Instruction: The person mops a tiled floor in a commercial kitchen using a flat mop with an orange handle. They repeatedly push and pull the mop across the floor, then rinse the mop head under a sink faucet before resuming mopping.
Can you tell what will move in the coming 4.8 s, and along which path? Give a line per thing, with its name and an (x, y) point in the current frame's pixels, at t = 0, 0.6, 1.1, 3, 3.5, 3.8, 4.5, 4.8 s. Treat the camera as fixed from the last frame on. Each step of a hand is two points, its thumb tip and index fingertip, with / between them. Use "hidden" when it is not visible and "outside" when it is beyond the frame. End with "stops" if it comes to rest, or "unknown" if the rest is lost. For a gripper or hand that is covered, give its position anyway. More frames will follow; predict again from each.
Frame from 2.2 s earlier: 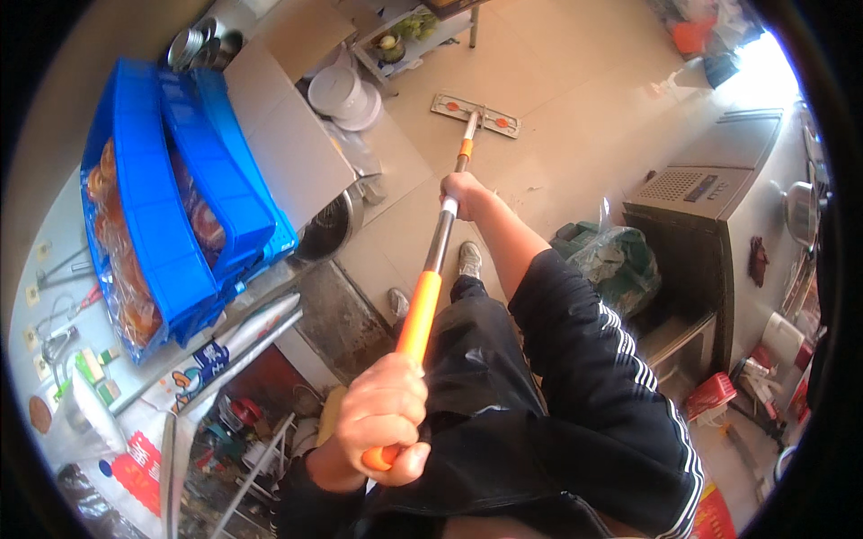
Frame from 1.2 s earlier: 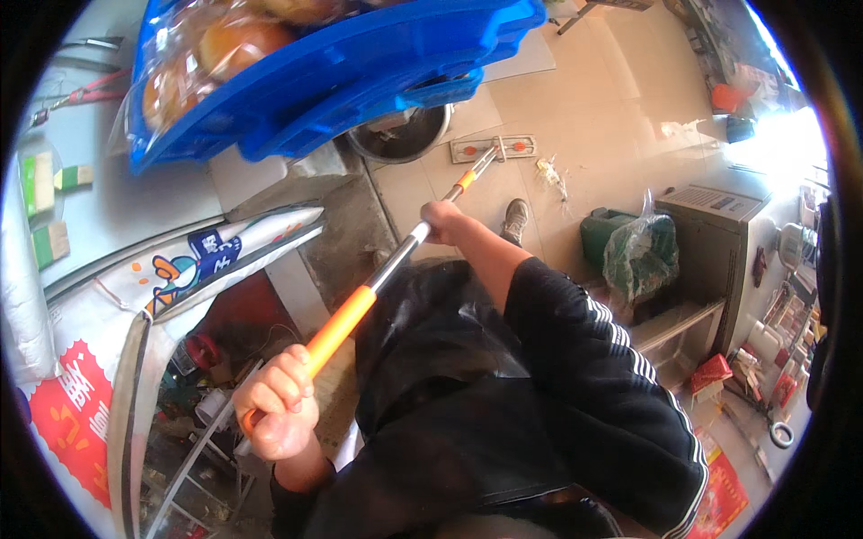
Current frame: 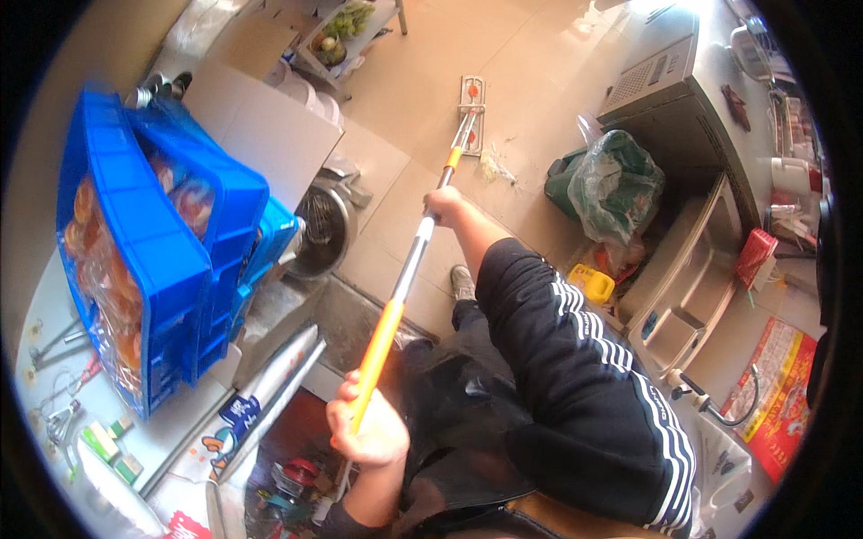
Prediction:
flat mop with orange handle: (425, 229) (435, 268) (379, 341) (552, 154) (488, 205) (487, 211) (443, 298) (483, 259)
left hand: (335, 424)/(350, 414) (362, 472)/(346, 468) (279, 501)/(291, 502) (526, 279)/(506, 270) (433, 411)/(405, 402) (448, 437)/(402, 433) outside/(333, 525) (441, 515)/(402, 504)
right hand: (423, 202)/(425, 201) (429, 228)/(429, 233) (380, 299)/(379, 301) (540, 149)/(539, 152) (478, 195)/(480, 197) (467, 201)/(468, 204) (428, 256)/(425, 262) (452, 228)/(452, 231)

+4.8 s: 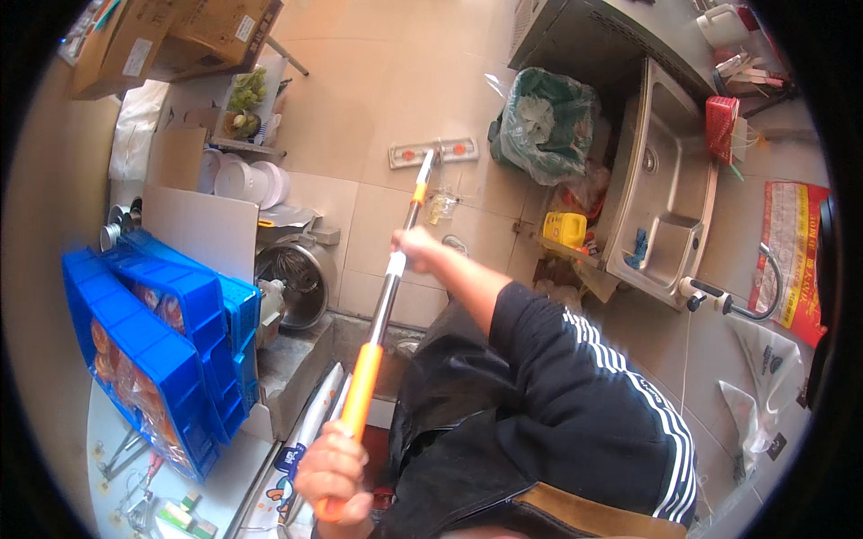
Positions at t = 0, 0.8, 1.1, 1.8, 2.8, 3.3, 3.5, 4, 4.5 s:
flat mop with orange handle: (396, 264) (423, 192) (410, 153) (376, 85) (397, 65) (412, 46) (406, 55) (413, 37) (425, 37)
left hand: (381, 498)/(351, 491) (374, 439)/(338, 437) (253, 237)/(251, 284) outside/(188, 17) outside outside outside outside outside
right hand: (390, 239)/(392, 241) (393, 189)/(391, 193) (389, 167)/(390, 169) (379, 130)/(381, 131) (390, 118)/(393, 120) (403, 105)/(405, 108) (397, 109)/(399, 111) (398, 103)/(400, 106) (405, 100)/(410, 106)

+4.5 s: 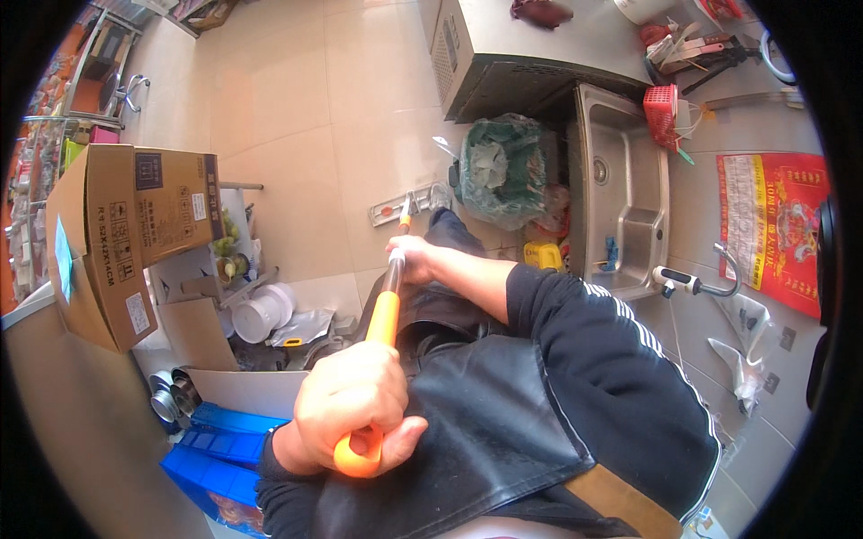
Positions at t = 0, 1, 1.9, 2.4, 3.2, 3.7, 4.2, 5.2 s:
flat mop with orange handle: (398, 257) (381, 272) (385, 283) (384, 285) (385, 263) (383, 279) (360, 318) (469, 349)
left hand: (420, 417)/(387, 420) (385, 431)/(351, 433) (402, 442)/(370, 444) (402, 445)/(365, 447) (393, 430)/(356, 432) (381, 430)/(345, 432) outside/(293, 535) (536, 490)/(515, 493)
right hand: (384, 249)/(390, 254) (378, 259)/(383, 264) (381, 265)/(386, 270) (380, 270)/(385, 274) (381, 258)/(385, 264) (379, 262)/(380, 266) (354, 279)/(355, 281) (426, 313)/(426, 315)

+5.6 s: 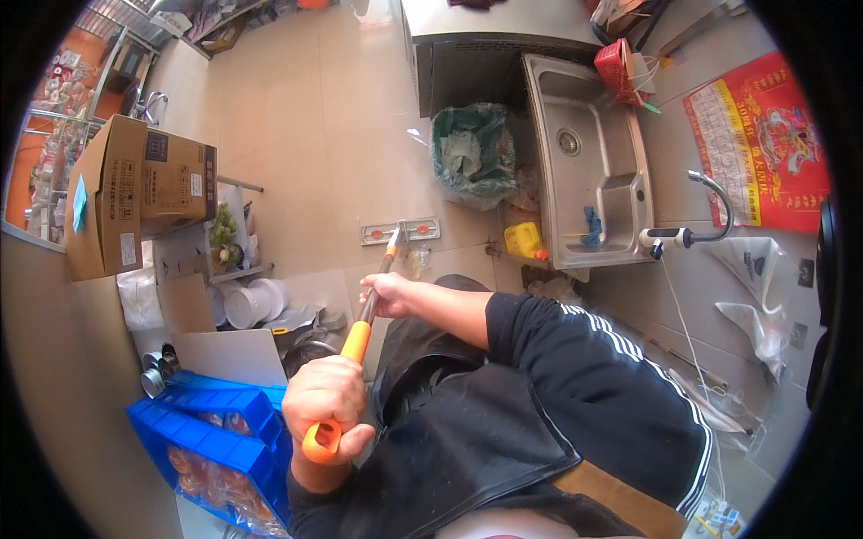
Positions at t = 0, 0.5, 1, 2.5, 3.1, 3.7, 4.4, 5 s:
flat mop with orange handle: (374, 294) (357, 308) (355, 320) (406, 281) (416, 239) (407, 245) (421, 253) (420, 265)
left hand: (378, 431)/(349, 424) (347, 434)/(323, 426) (347, 446)/(326, 437) (418, 434)/(396, 432) (463, 372)/(439, 370) (432, 398)/(399, 395) (436, 402)/(404, 395) (366, 405)/(359, 410)
right hand: (363, 281)/(366, 285) (356, 285)/(359, 288) (358, 291)/(362, 292) (378, 269)/(378, 268) (388, 230)/(387, 232) (374, 237)/(375, 239) (391, 239)/(391, 243) (391, 256)/(391, 259)

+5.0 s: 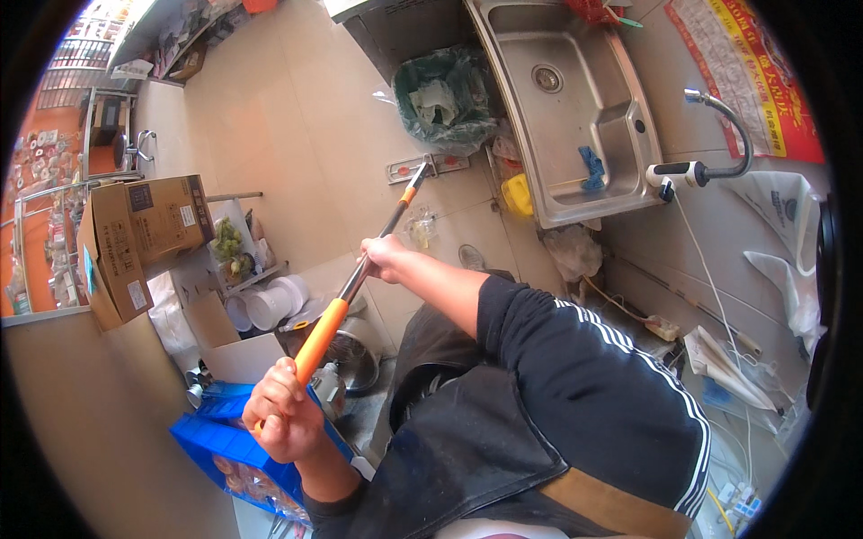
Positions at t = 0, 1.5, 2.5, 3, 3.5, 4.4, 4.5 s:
flat mop with orange handle: (367, 260) (375, 267) (340, 251) (333, 251) (325, 242) (333, 251) (333, 248)
left hand: (281, 421)/(285, 422) (312, 450)/(308, 433) (264, 400)/(250, 396) (256, 400)/(241, 394) (240, 382)/(224, 379) (259, 397)/(239, 394) (259, 397)/(239, 394)

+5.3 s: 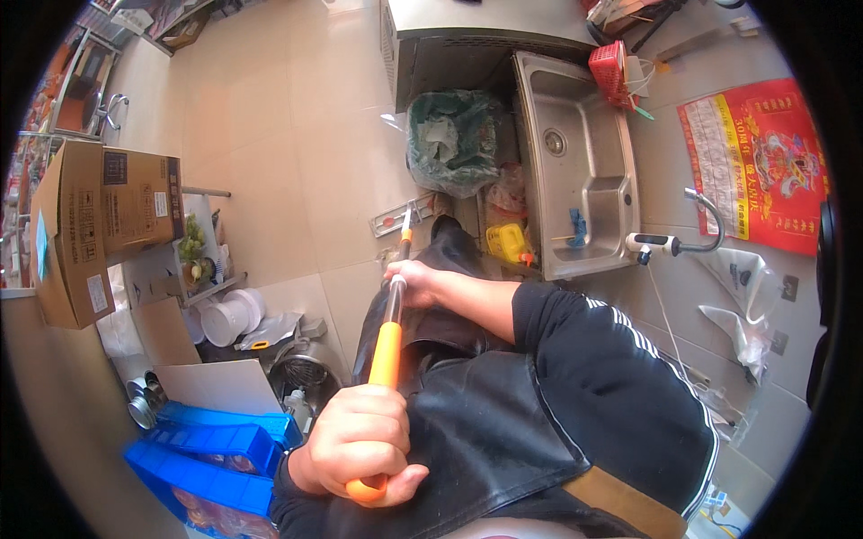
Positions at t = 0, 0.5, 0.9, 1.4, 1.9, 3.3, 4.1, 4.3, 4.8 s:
flat mop with orange handle: (398, 283) (398, 282) (392, 278) (377, 278) (436, 289) (419, 329) (408, 502) (422, 500) (436, 483)
left hand: (424, 468)/(393, 470) (431, 467)/(394, 467) (416, 466)/(376, 465) (327, 441)/(315, 438) (442, 465)/(410, 458) (515, 468)/(498, 475) outside outside outside
right hand: (382, 274)/(386, 280) (381, 277)/(388, 281) (379, 273)/(385, 277) (366, 258)/(370, 258) (410, 273)/(413, 272) (399, 299)/(400, 295) (397, 474)/(394, 474) (409, 476)/(409, 477) (418, 434)/(417, 436)

